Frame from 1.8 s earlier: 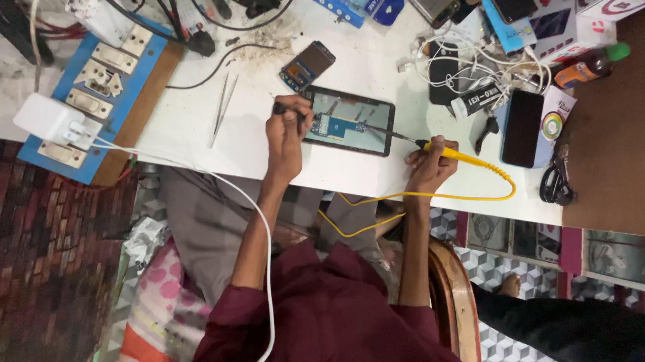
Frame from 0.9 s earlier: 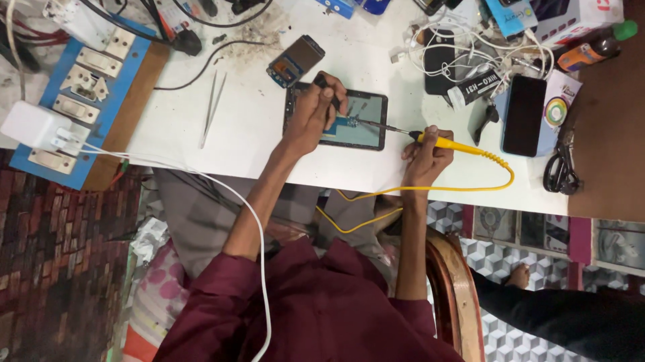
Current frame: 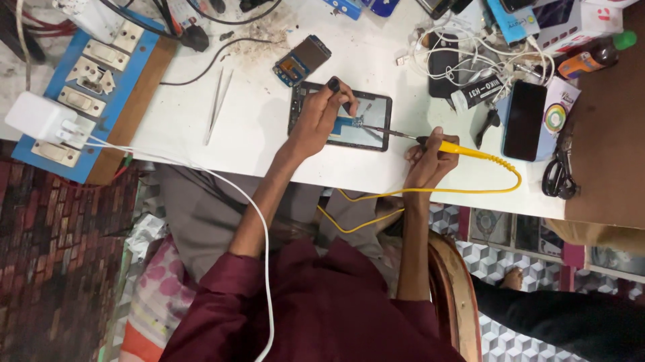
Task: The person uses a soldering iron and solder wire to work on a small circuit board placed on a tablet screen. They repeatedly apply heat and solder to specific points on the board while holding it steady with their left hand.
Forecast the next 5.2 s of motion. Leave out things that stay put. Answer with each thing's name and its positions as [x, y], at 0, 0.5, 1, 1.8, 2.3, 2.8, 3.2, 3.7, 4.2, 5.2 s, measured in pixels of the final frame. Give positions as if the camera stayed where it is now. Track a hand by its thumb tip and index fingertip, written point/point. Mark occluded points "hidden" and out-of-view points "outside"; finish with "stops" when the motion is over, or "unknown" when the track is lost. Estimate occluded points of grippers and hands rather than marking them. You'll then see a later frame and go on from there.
yellow soldering iron: [444, 146] [444, 147] [443, 146] [442, 146] [442, 146] [440, 145] [429, 150] [415, 129] [435, 129] [441, 142]
right hand: [440, 129]/[434, 145] [440, 130]/[431, 143] [438, 129]/[430, 140] [437, 131]/[429, 145] [437, 129]/[428, 144] [434, 129]/[426, 141] [419, 133]/[421, 142] [391, 118]/[400, 125] [422, 113]/[421, 126] [434, 127]/[422, 137]

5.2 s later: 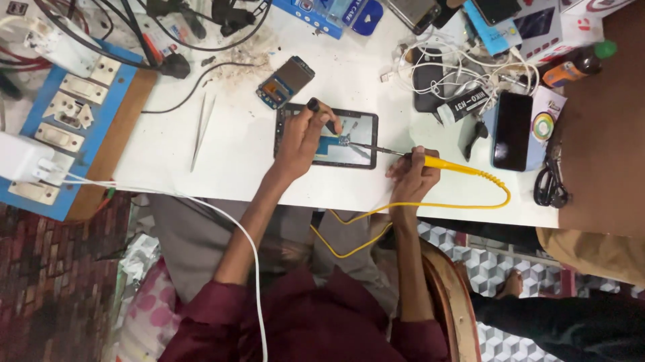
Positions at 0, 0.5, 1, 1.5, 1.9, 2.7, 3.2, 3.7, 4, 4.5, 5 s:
yellow soldering iron: [429, 161] [426, 159] [419, 162] [409, 154] [455, 159] [435, 158] [432, 155] stops
right hand: [422, 147]/[411, 157] [416, 147]/[410, 153] [405, 149]/[407, 154] [393, 140]/[398, 152] [456, 150]/[437, 143] [432, 148]/[423, 150] [428, 146]/[414, 147] [423, 146]/[415, 151] stops

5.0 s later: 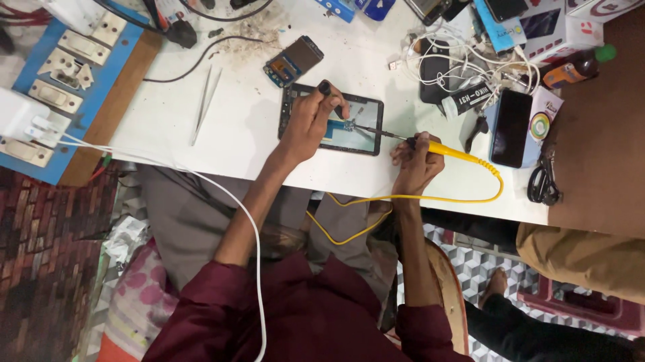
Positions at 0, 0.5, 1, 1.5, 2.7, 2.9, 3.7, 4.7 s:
left hand: [335, 94]/[341, 108] [335, 93]/[340, 109] [336, 94]/[339, 107] [335, 94]/[338, 107] [336, 94]/[342, 109] [335, 94]/[341, 109] [321, 96]/[333, 107] [327, 97]/[335, 105]
right hand: [427, 134]/[413, 137] [427, 134]/[414, 136] [426, 133]/[413, 135] [426, 132]/[415, 135] [433, 139]/[425, 131] [434, 138]/[425, 130] [427, 138]/[419, 138] [409, 137]/[411, 145]

